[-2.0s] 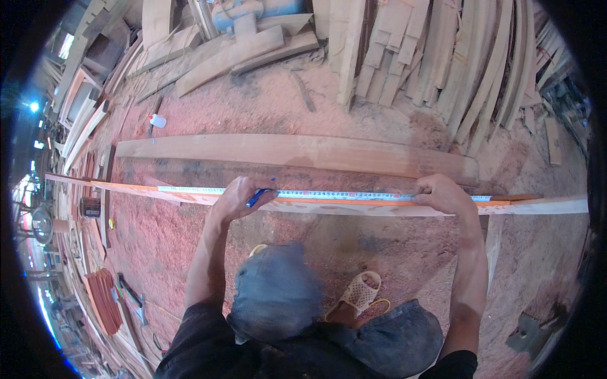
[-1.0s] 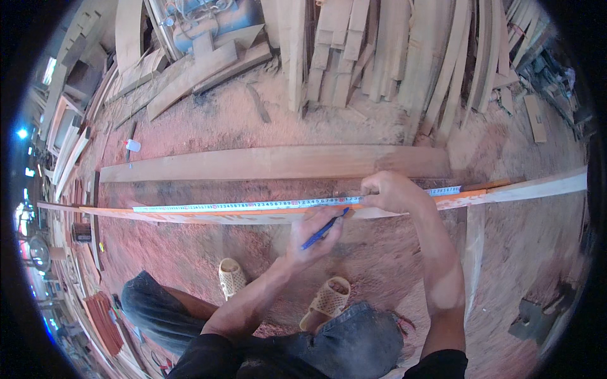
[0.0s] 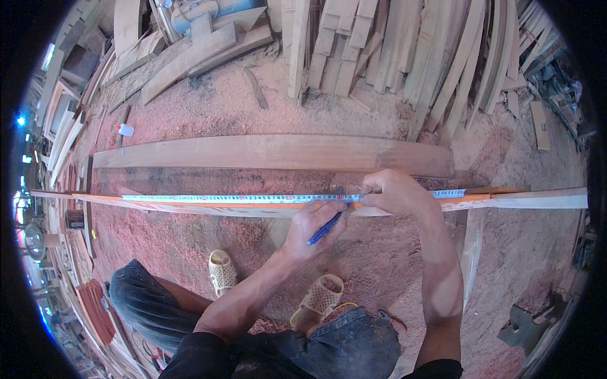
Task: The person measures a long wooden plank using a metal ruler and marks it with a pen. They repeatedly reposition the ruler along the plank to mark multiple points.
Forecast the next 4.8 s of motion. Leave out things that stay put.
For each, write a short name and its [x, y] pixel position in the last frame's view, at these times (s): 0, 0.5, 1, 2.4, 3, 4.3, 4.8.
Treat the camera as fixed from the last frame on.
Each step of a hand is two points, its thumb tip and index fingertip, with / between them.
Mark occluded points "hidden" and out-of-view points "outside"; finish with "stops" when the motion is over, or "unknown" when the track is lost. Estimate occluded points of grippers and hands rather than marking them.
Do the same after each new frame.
blue pen: [327, 226] [327, 224] [327, 224] [242, 191] [170, 186] [327, 224] [327, 223]
long metal ruler: [293, 198] [294, 198] [294, 198] [297, 194] [254, 196] [293, 198] [294, 198]
left hand: [343, 219]/[344, 207] [342, 218]/[344, 206] [342, 216]/[346, 206] [254, 178]/[253, 162] [171, 170]/[173, 155] [342, 217]/[346, 205] [342, 215]/[345, 204]
right hand: [364, 203]/[369, 198] [364, 202]/[371, 198] [365, 202]/[372, 198] [403, 200]/[405, 196] stops

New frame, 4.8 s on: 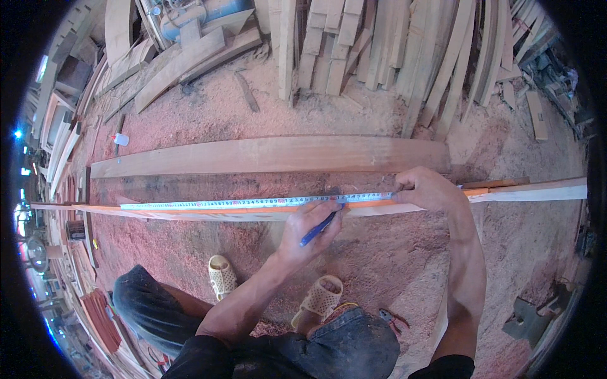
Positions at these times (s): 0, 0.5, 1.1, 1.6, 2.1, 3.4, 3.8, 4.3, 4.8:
blue pen: [321, 226] [320, 225] [258, 204] [243, 206] [252, 209] [251, 209] [282, 222] [354, 221] [355, 219]
long metal ruler: [287, 201] [287, 201] [290, 200] [286, 201] [294, 200] [294, 200] [311, 198] stops
left hand: [336, 217]/[338, 206] [337, 218]/[340, 206] [283, 194]/[282, 184] [255, 204]/[253, 202] [265, 204]/[264, 197] [266, 203]/[262, 197] [310, 209]/[312, 194] [372, 213]/[375, 206] [374, 211]/[376, 205]
right hand: [397, 201]/[400, 196] [397, 201]/[399, 196] [397, 200]/[400, 194] [397, 198]/[401, 194] [407, 198]/[411, 195] [409, 198]/[413, 195] [404, 200]/[407, 195] stops

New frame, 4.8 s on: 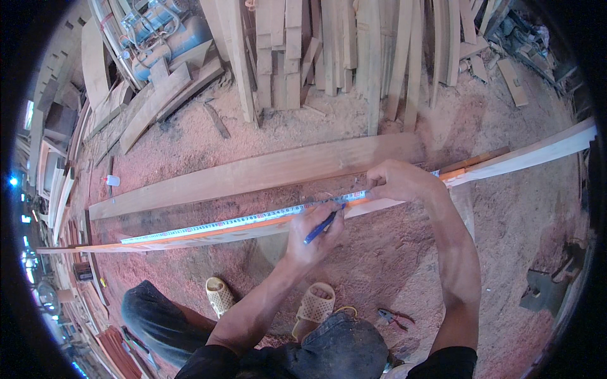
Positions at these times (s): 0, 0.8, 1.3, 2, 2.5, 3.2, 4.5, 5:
blue pen: [322, 225] [324, 225] [210, 171] [199, 313] [248, 213] [247, 217] [279, 214] [279, 213]
long metal ruler: [283, 211] [282, 212] [267, 212] [264, 198] [272, 208] [291, 211] [305, 206] [305, 206]
left hand: [340, 214]/[341, 207] [341, 216]/[341, 210] [224, 162]/[227, 159] [222, 321]/[230, 315] [262, 216]/[260, 206] [263, 221]/[264, 218] [291, 215]/[292, 205] [285, 215]/[293, 205]
right hand: [370, 200]/[373, 194] [370, 199]/[374, 192] [374, 195]/[378, 189] [374, 189]/[379, 186] [375, 192]/[378, 189] [386, 193]/[385, 186] [415, 183]/[417, 175] [427, 181]/[430, 174]

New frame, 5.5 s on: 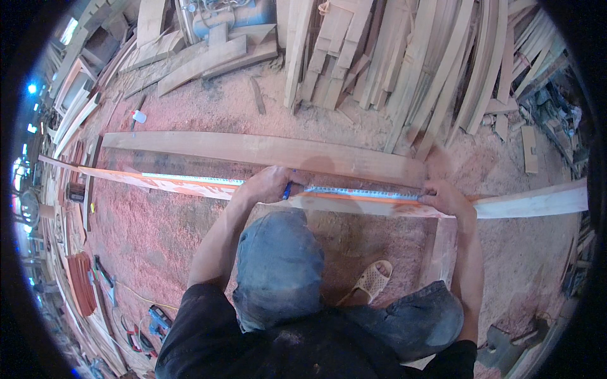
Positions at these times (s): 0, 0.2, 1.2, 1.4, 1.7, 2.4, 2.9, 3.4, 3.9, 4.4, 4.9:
blue pen: [287, 189] [285, 188] [375, 215] [371, 215] [373, 219] [374, 219] [373, 229] [382, 236] [380, 230] [384, 233] [310, 194]
long metal ruler: [313, 189] [314, 190] [330, 192] [331, 192] [333, 192] [332, 193] [328, 192] [308, 190] [306, 191] [303, 190] [320, 190]
left hand: [298, 192]/[301, 187] [297, 192]/[302, 186] [387, 213]/[392, 200] [383, 212]/[389, 201] [384, 215]/[390, 203] [384, 216]/[390, 205] [382, 225]/[389, 211] [390, 233]/[396, 218] [387, 227]/[393, 212] [393, 229]/[397, 215] [310, 192]/[314, 178]

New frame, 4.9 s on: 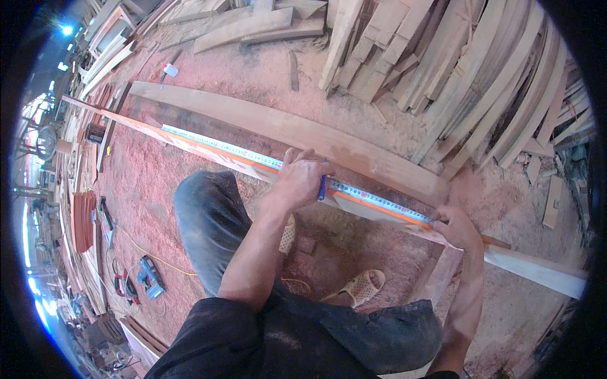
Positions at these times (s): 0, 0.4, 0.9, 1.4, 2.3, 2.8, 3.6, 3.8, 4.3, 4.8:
blue pen: [322, 187] [322, 187] [319, 187] [379, 217] [380, 225] stops
left hand: [324, 184]/[331, 171] [322, 184]/[326, 181] [321, 181]/[325, 171] [393, 221]/[397, 213] [394, 225]/[401, 216] [392, 225]/[401, 217] [393, 225]/[401, 217] stops

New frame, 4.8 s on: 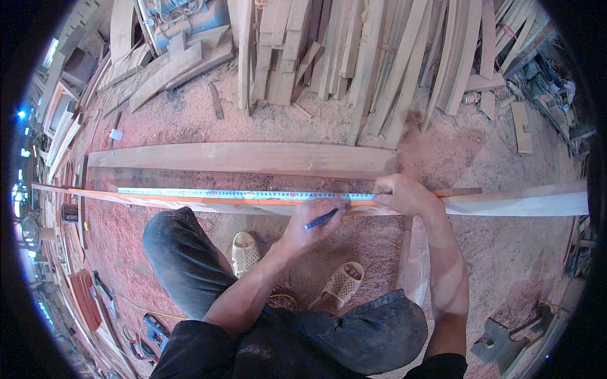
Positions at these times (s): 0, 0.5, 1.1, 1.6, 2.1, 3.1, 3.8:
blue pen: [324, 217] [321, 216] [290, 202] [291, 203] [298, 204] [269, 200] [255, 200]
left hand: [341, 213]/[344, 203] [333, 211]/[338, 203] [300, 196]/[295, 195] [304, 197]/[298, 194] [309, 200]/[303, 194] [280, 196]/[281, 190] [266, 195]/[267, 189]
right hand: [377, 201]/[379, 197] [375, 200]/[377, 195] [387, 200]/[386, 195] stops

